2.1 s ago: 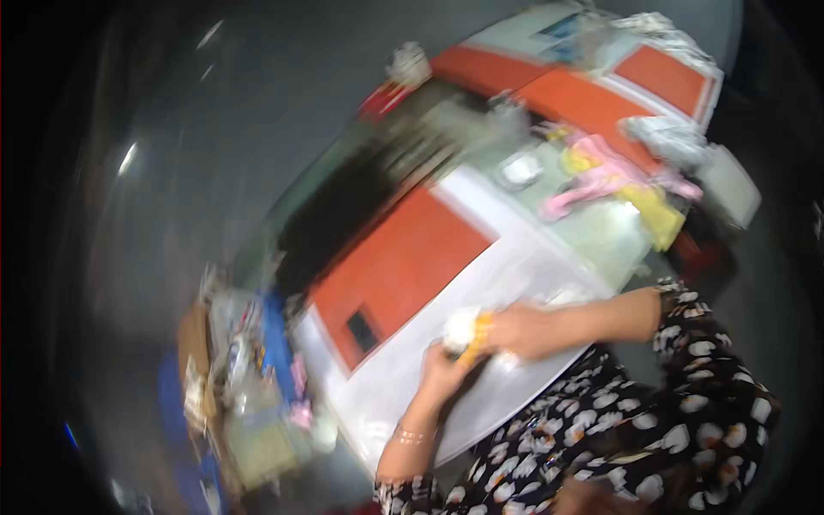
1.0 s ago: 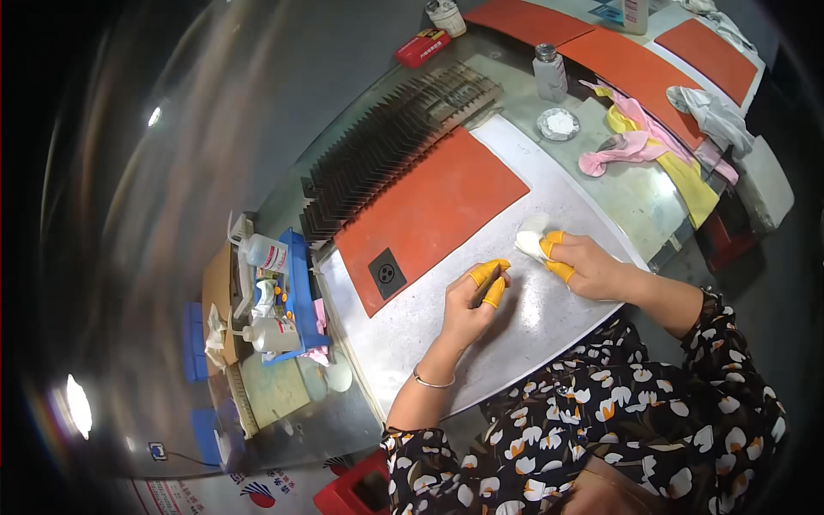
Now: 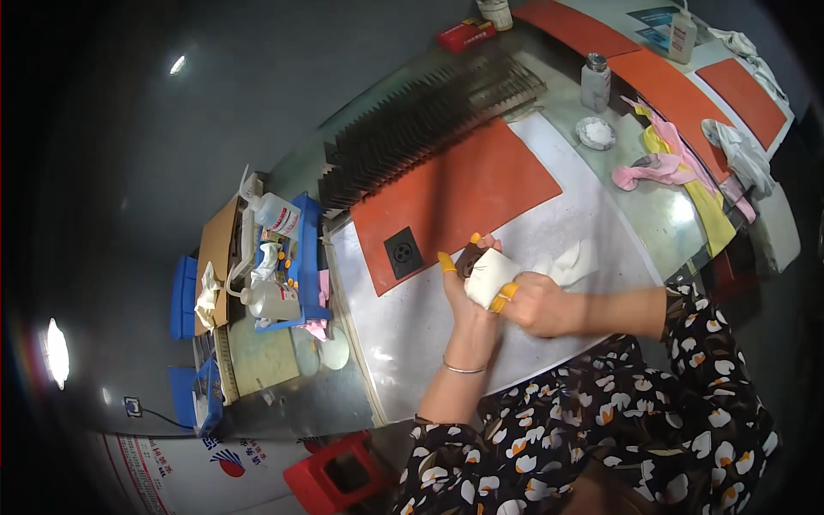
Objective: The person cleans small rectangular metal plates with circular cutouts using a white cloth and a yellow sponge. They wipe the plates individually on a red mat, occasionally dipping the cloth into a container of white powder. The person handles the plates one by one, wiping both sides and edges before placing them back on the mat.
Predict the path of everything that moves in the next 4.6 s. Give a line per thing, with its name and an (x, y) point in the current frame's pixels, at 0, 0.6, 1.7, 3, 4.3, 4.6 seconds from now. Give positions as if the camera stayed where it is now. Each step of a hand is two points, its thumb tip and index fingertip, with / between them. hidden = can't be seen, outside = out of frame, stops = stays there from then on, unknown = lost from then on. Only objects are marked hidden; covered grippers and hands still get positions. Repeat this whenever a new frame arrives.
rectangular metal plate with circular cutouts: (470, 261) (439, 229) hidden (445, 224) stops
rectangular metal plate with circular cutouts: hidden hidden (482, 208) (512, 308) (476, 270) (477, 262)
white wiping cloth: (492, 278) (552, 254) (596, 200) (528, 267) (519, 257) (494, 292)
left hand: (437, 251)/(475, 238) (431, 208)/(420, 205) (451, 204)/(467, 190) (530, 313)/(538, 301) (442, 247)/(477, 238) (447, 237)/(482, 231)
right hand: (507, 310)/(498, 301) (565, 288)/(553, 277) (602, 215)/(595, 216) (570, 295)/(560, 290) (540, 294)/(527, 287) (515, 316)/(511, 312)

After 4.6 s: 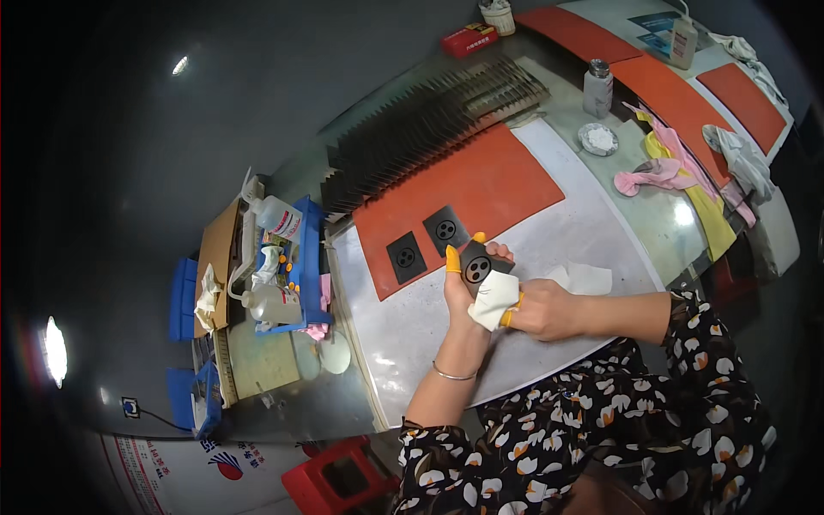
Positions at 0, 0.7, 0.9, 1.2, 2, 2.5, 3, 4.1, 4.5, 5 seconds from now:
rectangular metal plate with circular cutouts: (478, 269) (484, 203) stops
rectangular metal plate with circular cutouts: hidden hidden hidden hidden (496, 300) (513, 304) (505, 324) (461, 280) (470, 277) (466, 275)
white wiping cloth: (494, 299) (600, 221) (591, 231) (596, 232) (594, 64) (558, 251) (529, 285) (564, 247) (505, 273) (512, 255)
left hand: (447, 245)/(481, 238) (458, 170)/(445, 164) (437, 126)/(429, 125) (444, 102)/(432, 106) (483, 278)/(499, 265) (533, 316)/(538, 289) (527, 330)/(534, 317) (429, 264)/(473, 253) (443, 264)/(478, 250) (444, 260)/(473, 249)
right hand: (516, 322)/(511, 319) (606, 260)/(598, 247) (600, 268)/(593, 256) (601, 276)/(593, 263) (617, 85)/(613, 79) (589, 281)/(574, 276) (569, 309)/(558, 304) (575, 288)/(561, 274) (524, 306)/(512, 300) (542, 287)/(535, 280)

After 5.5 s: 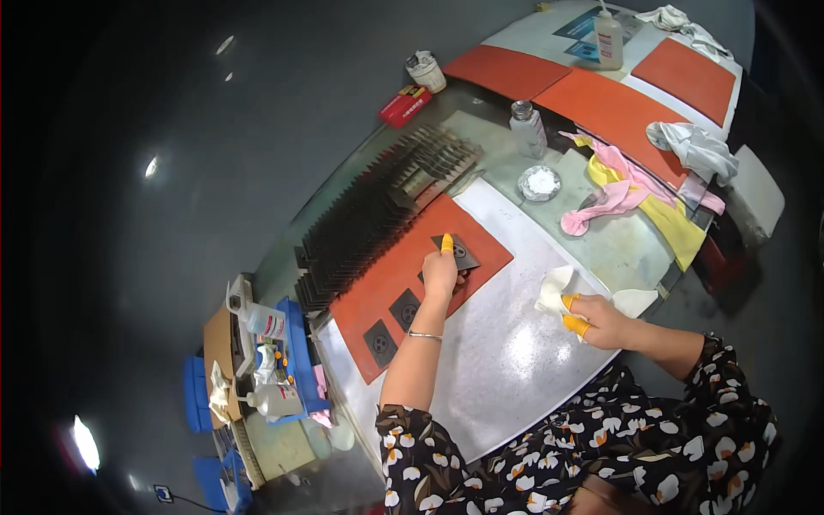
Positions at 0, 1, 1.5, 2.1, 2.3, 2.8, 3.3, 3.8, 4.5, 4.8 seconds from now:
rectangular metal plate with circular cutouts: (458, 252) (496, 301) stops
white wiping cloth: (555, 291) (466, 414) (339, 411) (326, 429) stops
pink cloth-wrapped polishing pad: (585, 216) (585, 216) (585, 216) (585, 216) (585, 216) (578, 221) (534, 341) (496, 392) (538, 356) (559, 383)
red rubber mat: (413, 279) (413, 279) (413, 279) (417, 280) (425, 302) (433, 304) stops
left hand: (444, 249)/(455, 258) (442, 413)/(444, 399) (338, 436)/(314, 436) (376, 362)/(357, 356) (373, 384)/(352, 376) (502, 340)/(474, 293) (554, 367)/(538, 320) (515, 394)/(521, 384) (556, 387)/(556, 394) (564, 392)/(542, 345)
right hand: (567, 323)/(563, 315) (482, 408)/(461, 400) (535, 240)/(521, 226) (500, 250)/(495, 230) (516, 290)/(508, 267) (589, 225)/(581, 217) (545, 335)/(526, 331) (535, 388)/(522, 351) (543, 356)/(527, 356) (552, 370)/(552, 379)

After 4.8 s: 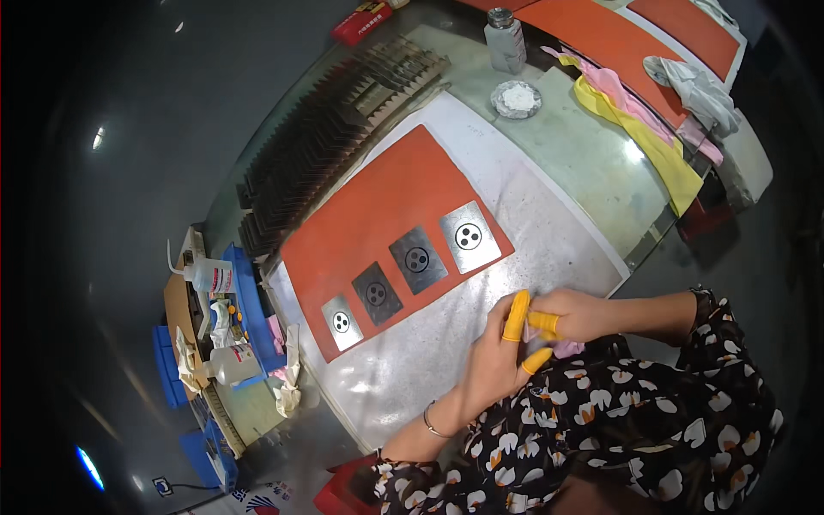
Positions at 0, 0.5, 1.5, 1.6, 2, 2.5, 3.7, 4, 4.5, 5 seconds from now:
pink cloth-wrapped polishing pad: (541, 339) (511, 302) (492, 5) outside outside (523, 78) (528, 80) (524, 82) (538, 196) (553, 208)
left hand: (544, 345)/(519, 290) (492, 286)/(525, 289) (478, 267)/(444, 217) (477, 270)/(445, 217) (470, 269)/(444, 219) (470, 322)/(453, 290) (465, 318)/(452, 292) (467, 319)/(453, 293) (363, 333)/(337, 317) (309, 355)/(300, 347)
right hand: (530, 319)/(530, 329) (516, 308)/(519, 279) (505, 20)/(496, 13) (501, 23)/(493, 16) (508, 21)/(506, 12) (523, 93)/(522, 85) (528, 97)/(528, 89) (524, 95)/(526, 86) (527, 209)/(526, 191) (494, 243)/(492, 236)

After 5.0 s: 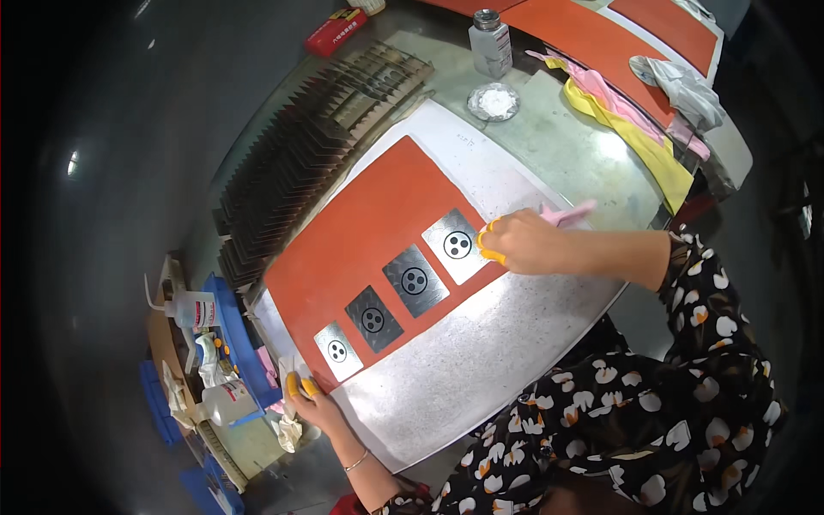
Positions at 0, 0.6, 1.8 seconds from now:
pink cloth-wrapped polishing pad: (559, 215) (534, 229) (503, 195)
right hand: (495, 252)/(492, 245) (474, 270)/(473, 266) (453, 232)/(448, 231)

